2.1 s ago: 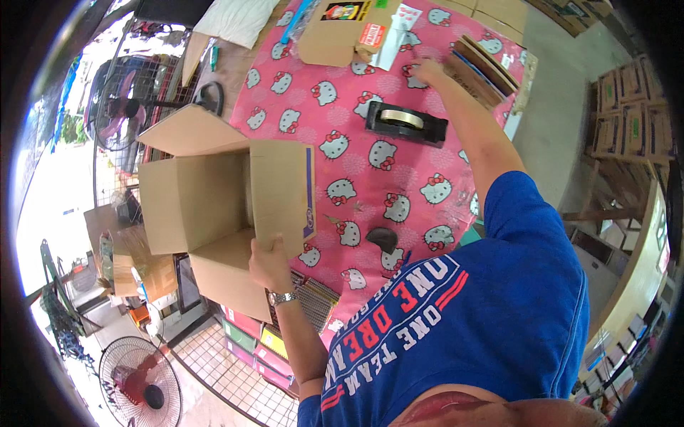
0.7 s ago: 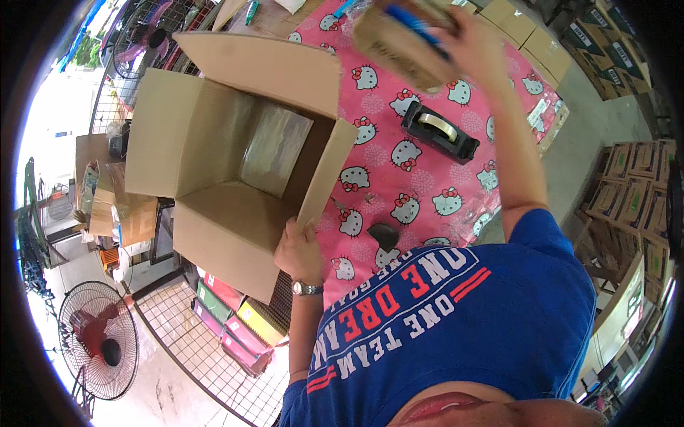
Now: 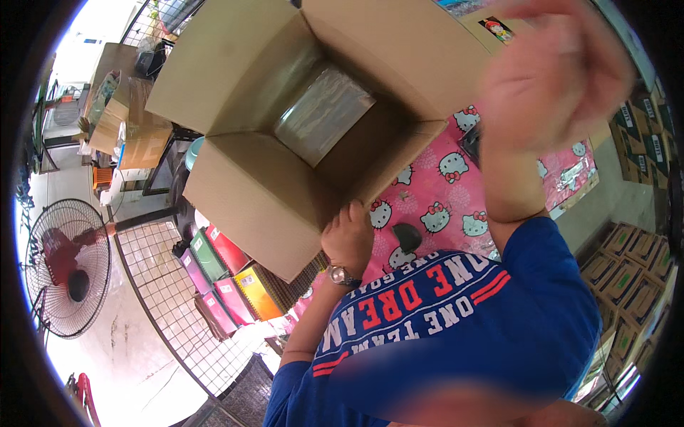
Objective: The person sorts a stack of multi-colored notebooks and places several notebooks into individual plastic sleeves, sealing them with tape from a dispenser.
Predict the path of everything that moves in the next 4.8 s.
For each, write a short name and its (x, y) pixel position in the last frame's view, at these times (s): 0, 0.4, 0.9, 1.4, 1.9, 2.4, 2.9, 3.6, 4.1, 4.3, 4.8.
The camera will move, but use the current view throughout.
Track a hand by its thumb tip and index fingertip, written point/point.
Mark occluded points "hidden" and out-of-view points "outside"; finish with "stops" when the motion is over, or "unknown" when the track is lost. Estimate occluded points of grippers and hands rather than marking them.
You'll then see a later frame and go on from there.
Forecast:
large open cardboard box: (315, 126) (335, 134) (320, 148) (330, 127) outside (486, 398) (606, 141) (595, 140) stops
stack of clear plastic sleeves: (324, 113) (342, 98) (427, 145) (486, 208) (461, 207) (465, 217) (482, 208) (479, 200) (455, 246) stops
purple spiral notebook: (195, 271) (195, 271) (195, 271) (195, 271) (195, 271) (195, 271) (195, 271) (195, 271) (195, 271) (195, 271) (197, 254)
green spiral notebook: (207, 256) (207, 256) (207, 256) (207, 256) (207, 256) (207, 256) (207, 256) (207, 256) (207, 256) (207, 256) (213, 233)
left hand: (363, 212)/(355, 204) (396, 231)/(395, 217) (390, 224)/(389, 215) (375, 224)/(366, 212) outside outside (604, 199)/(600, 193) (403, 256)/(392, 240) (221, 329)/(218, 324) (196, 295)/(193, 291) (206, 259)/(187, 254)
right hand: (449, 30)/(440, 11) (367, 110)/(366, 111) (484, 146)/(484, 119) (511, 191)/(513, 187) (466, 193)/(461, 183) (467, 203)/(462, 197) (497, 206)/(490, 198) (494, 181)/(489, 159) (336, 218)/(337, 198) (217, 244)/(211, 227) (211, 225)/(209, 201)

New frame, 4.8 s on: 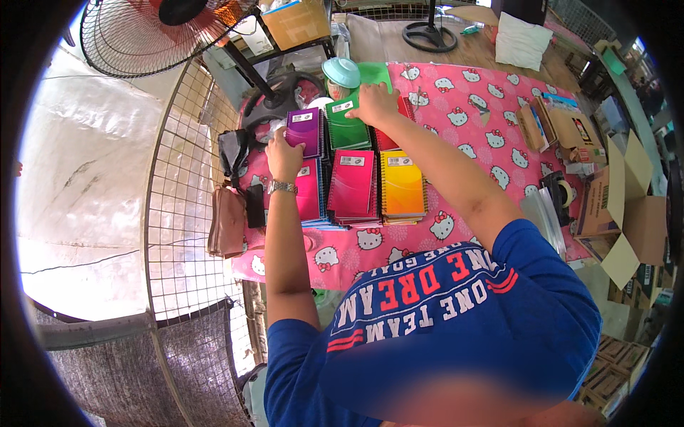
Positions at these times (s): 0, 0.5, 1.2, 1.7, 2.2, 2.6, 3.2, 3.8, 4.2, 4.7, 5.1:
stack of clear plastic sleeves: (545, 219) (545, 219) (534, 220) (529, 230) (539, 160) (449, 233) (503, 172) (451, 192) (461, 204) (466, 192) (461, 191)
dark gray stone: (491, 227) (491, 227) (491, 227) (491, 227) (491, 227) (491, 227) (491, 227) (491, 227) (503, 234) (538, 236) (538, 236)
purple spiral notebook: (303, 131) (282, 120) (296, 136) stops
left hand: (300, 146)/(283, 128) (277, 133)/(268, 120) (400, 280)/(402, 283) (432, 330)/(436, 332) (420, 311)/(426, 316) (387, 302)/(395, 307) (416, 281)/(404, 268) (433, 256)/(433, 249) (437, 225)/(435, 220) (446, 214)/(445, 208) (438, 244)/(439, 238)
right hand: (349, 115)/(364, 95) (347, 109)/(361, 89) (550, 236)/(558, 229) (543, 247)/(547, 238) (566, 180)/(566, 172) (480, 220)/(474, 219) (516, 193)/(510, 187) (486, 204)/(480, 199) (496, 239)/(511, 209) (466, 237)/(469, 214) (474, 228)/(475, 215)

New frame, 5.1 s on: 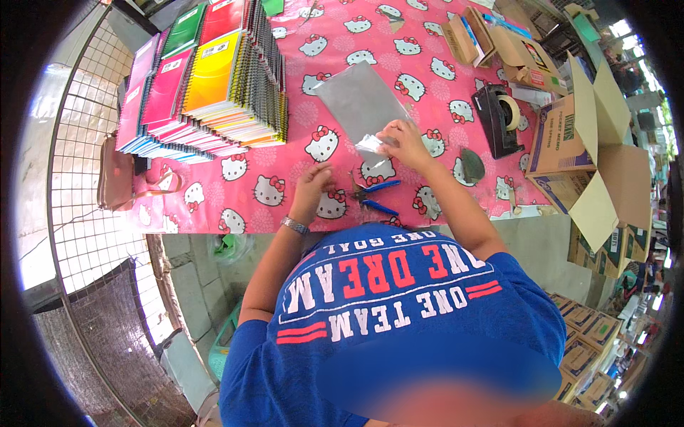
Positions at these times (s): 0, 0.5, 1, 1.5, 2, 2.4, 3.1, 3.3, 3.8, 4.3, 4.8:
stack of clear plastic sleeves: (361, 107) (362, 107) (358, 110) (356, 109) (361, 106) (363, 107) (363, 107) (364, 108) (365, 107) (356, 68) (348, 67)
blue-handled pliers: (370, 195) (358, 193) (285, 197) (282, 194) (282, 194) (282, 194) (282, 194) (282, 194) (282, 194) hidden hidden
left hand: (324, 170)/(328, 164) (347, 208)/(348, 198) (283, 206)/(279, 196) (354, 139)/(355, 132) (328, 163)/(333, 161) (348, 149)/(355, 146) (340, 148)/(344, 141) (334, 153)/(335, 147) (335, 154)/(338, 148) (353, 123)/(353, 105) (339, 119)/(330, 97)
right hand: (380, 152)/(380, 135) (378, 150)/(378, 142) (386, 119)/(385, 122) (383, 129)/(385, 118) (371, 134)/(371, 131) (385, 158)/(374, 141) (381, 151)/(374, 141) (379, 149)/(377, 140) (373, 139)/(374, 133) (440, 70)/(447, 72) (352, 100)/(354, 94)

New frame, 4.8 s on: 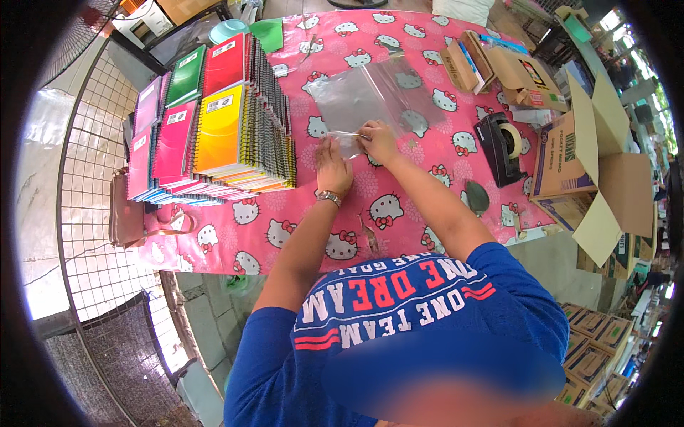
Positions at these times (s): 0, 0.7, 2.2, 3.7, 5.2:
stack of clear plastic sleeves: (351, 107) (349, 109) (350, 107) (330, 106) (330, 106)
blue-handled pliers: hidden hidden hidden (311, 234) (318, 139)
left hand: (345, 159)/(335, 138) (353, 158)/(347, 140) (359, 159)/(340, 133) (315, 245)/(297, 228) unknown
right hand: (357, 139)/(358, 132) (403, 105)/(411, 91) (392, 90)/(397, 73) (331, 210)/(321, 192) (334, 143)/(331, 138)

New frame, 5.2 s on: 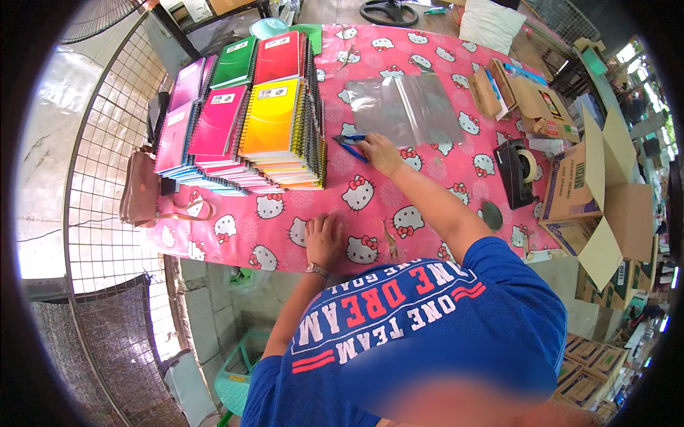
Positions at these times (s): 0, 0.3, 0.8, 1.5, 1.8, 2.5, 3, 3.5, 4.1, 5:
purple spiral notebook: (188, 83) (188, 83) (188, 83) (192, 79) (189, 57) (285, 228) hidden hidden hidden hidden
green spiral notebook: (234, 63) (234, 63) (234, 63) (236, 60) (268, 42) (260, 36) (269, 225) (265, 246) (287, 222) hidden
yellow spiral notebook: (270, 116) (270, 116) (270, 116) (270, 116) (270, 116) (270, 116) (273, 112) (245, 192) (267, 241) (302, 277)
magenta spiral notebook: (217, 122) (217, 122) (217, 122) (217, 122) (217, 122) (217, 122) (217, 122) (217, 122) (209, 136) (271, 263)
pink spiral notebook: (174, 138) (174, 138) (174, 138) (174, 138) (174, 138) (174, 138) (174, 138) (174, 138) (174, 138) (159, 155)
right hand: (363, 150)/(360, 146) (355, 138)/(352, 133) (293, 51)/(296, 42) (244, 49)/(263, 28) (271, 25)/(291, 19) (262, 30)/(272, 16) (280, 108)/(302, 77) (255, 182)/(237, 136) (232, 150)/(218, 148) (183, 164)/(182, 156)

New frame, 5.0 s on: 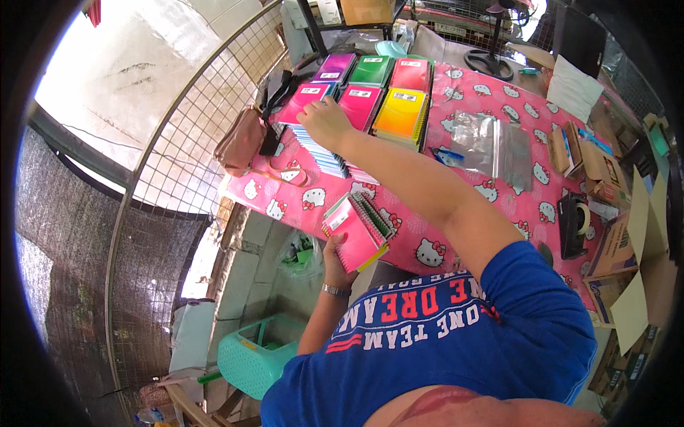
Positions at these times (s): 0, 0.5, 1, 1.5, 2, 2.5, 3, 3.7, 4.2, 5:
magenta spiral notebook: (352, 234) (373, 253) (346, 188) (342, 200) (312, 178) (334, 123) (313, 185) (307, 199) (349, 111) hidden
pink spiral notebook: (302, 104) (323, 216) stops
blue spiral notebook: hidden (296, 125) (360, 230) (373, 261) (334, 269) (361, 253) (333, 265) (315, 283) (347, 246) (423, 226)
left hand: (340, 236)/(350, 223) (364, 252)/(373, 245) (331, 235)/(368, 223) (367, 260)/(377, 256) (326, 269)/(340, 262) (351, 252)/(364, 248) (326, 266)/(340, 256) (308, 282)/(323, 270) (338, 248)/(350, 237) (423, 247)/(417, 209)
right hand: (307, 127)/(307, 121) (281, 158)/(280, 143) (395, 244)/(382, 240) (350, 209)/(345, 197) (333, 159)/(339, 159) (319, 68)/(320, 61) (326, 212)/(324, 204) (307, 205)/(311, 202) (359, 159)/(354, 130) (428, 246)/(442, 206)

